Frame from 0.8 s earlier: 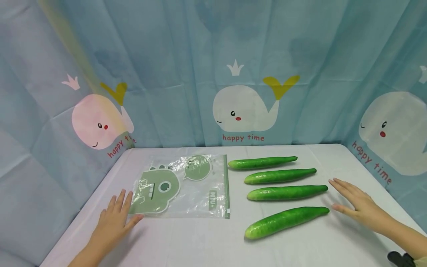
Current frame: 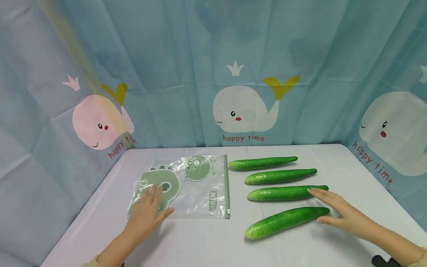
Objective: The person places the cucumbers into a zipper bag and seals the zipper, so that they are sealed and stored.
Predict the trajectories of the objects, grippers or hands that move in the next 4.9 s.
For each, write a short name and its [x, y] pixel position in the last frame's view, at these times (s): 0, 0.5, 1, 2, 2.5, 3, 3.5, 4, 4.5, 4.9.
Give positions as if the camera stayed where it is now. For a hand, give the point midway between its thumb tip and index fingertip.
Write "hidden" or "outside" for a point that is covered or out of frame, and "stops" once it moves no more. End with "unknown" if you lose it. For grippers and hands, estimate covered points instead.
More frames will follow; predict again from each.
green cucumber: [286, 220] [286, 220] [286, 220] [286, 220] [286, 221] [282, 221] [276, 212] [266, 202] [260, 198] [258, 198]
left hand: [162, 199] [184, 199] [202, 197] [221, 192] [227, 194] [224, 194] [219, 194] [219, 196] stops
right hand: [309, 206] [295, 216] [293, 215] [290, 217] [289, 220] [288, 223] [281, 217] [268, 206] [261, 203] [259, 203]

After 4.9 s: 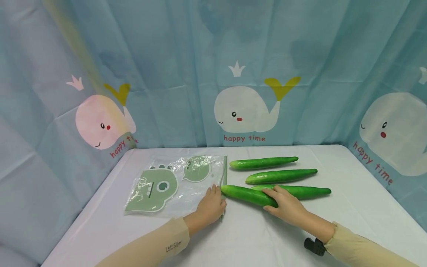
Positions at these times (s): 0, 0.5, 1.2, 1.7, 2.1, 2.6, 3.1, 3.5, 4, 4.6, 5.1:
green cucumber: [258, 197] [250, 198] [240, 199] [240, 199] [233, 196] [226, 189] [219, 187] [212, 186] [204, 188] [200, 188] [195, 186]
left hand: [216, 195] [213, 198] [211, 200] [210, 199] [211, 201] stops
right hand: [259, 203] [252, 202] [245, 201] [262, 211] [254, 204] [248, 193] [243, 191] [235, 190] [227, 193] [232, 194] [226, 192]

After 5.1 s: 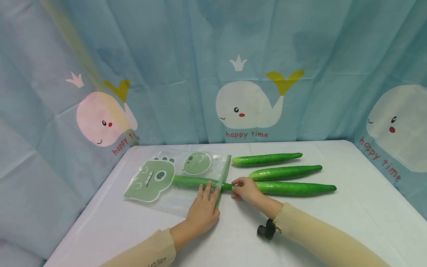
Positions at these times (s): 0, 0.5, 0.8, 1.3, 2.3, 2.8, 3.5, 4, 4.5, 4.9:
green cucumber: [197, 182] [191, 182] [188, 179] [189, 170] [191, 162] [190, 159] [186, 160] stops
right hand: [228, 189] [221, 186] [219, 182] [219, 173] [220, 166] [215, 164] [214, 164] [216, 164] [226, 166] [239, 168]

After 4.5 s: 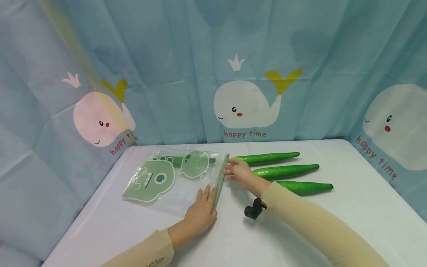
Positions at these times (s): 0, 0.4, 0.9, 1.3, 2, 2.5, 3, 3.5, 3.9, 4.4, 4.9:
green cucumber: [293, 188] [293, 188] [293, 188] [293, 188] [289, 189] [289, 188] [289, 188] [288, 189] [284, 188] [274, 184] [264, 184]
right hand: [224, 166] [237, 168] [265, 170] [277, 177] [295, 192] [297, 192] [297, 191] [296, 191] [293, 191] [282, 188] [271, 189]

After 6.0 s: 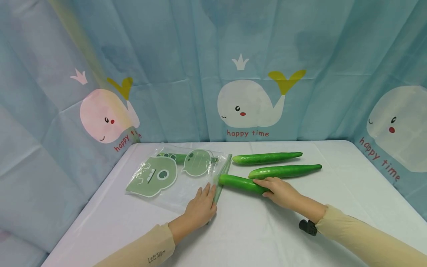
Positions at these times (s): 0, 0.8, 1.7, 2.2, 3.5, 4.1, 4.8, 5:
green cucumber: [252, 186] [243, 187] [237, 186] [237, 186] [230, 185] [229, 185] [228, 184] [225, 182]
right hand: [255, 190] [247, 190] [242, 189] [258, 189] [250, 191] [256, 190] [254, 191] [253, 187]

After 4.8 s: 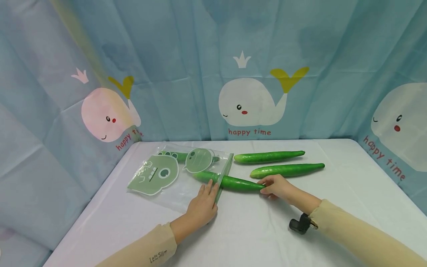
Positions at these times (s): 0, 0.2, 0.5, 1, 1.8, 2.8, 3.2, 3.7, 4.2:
green cucumber: [230, 182] [226, 181] [222, 180] [215, 177] [206, 175] [196, 173] [194, 172] stops
right hand: [256, 190] [255, 186] [251, 184] [244, 181] [235, 178] [223, 175] [220, 175] stops

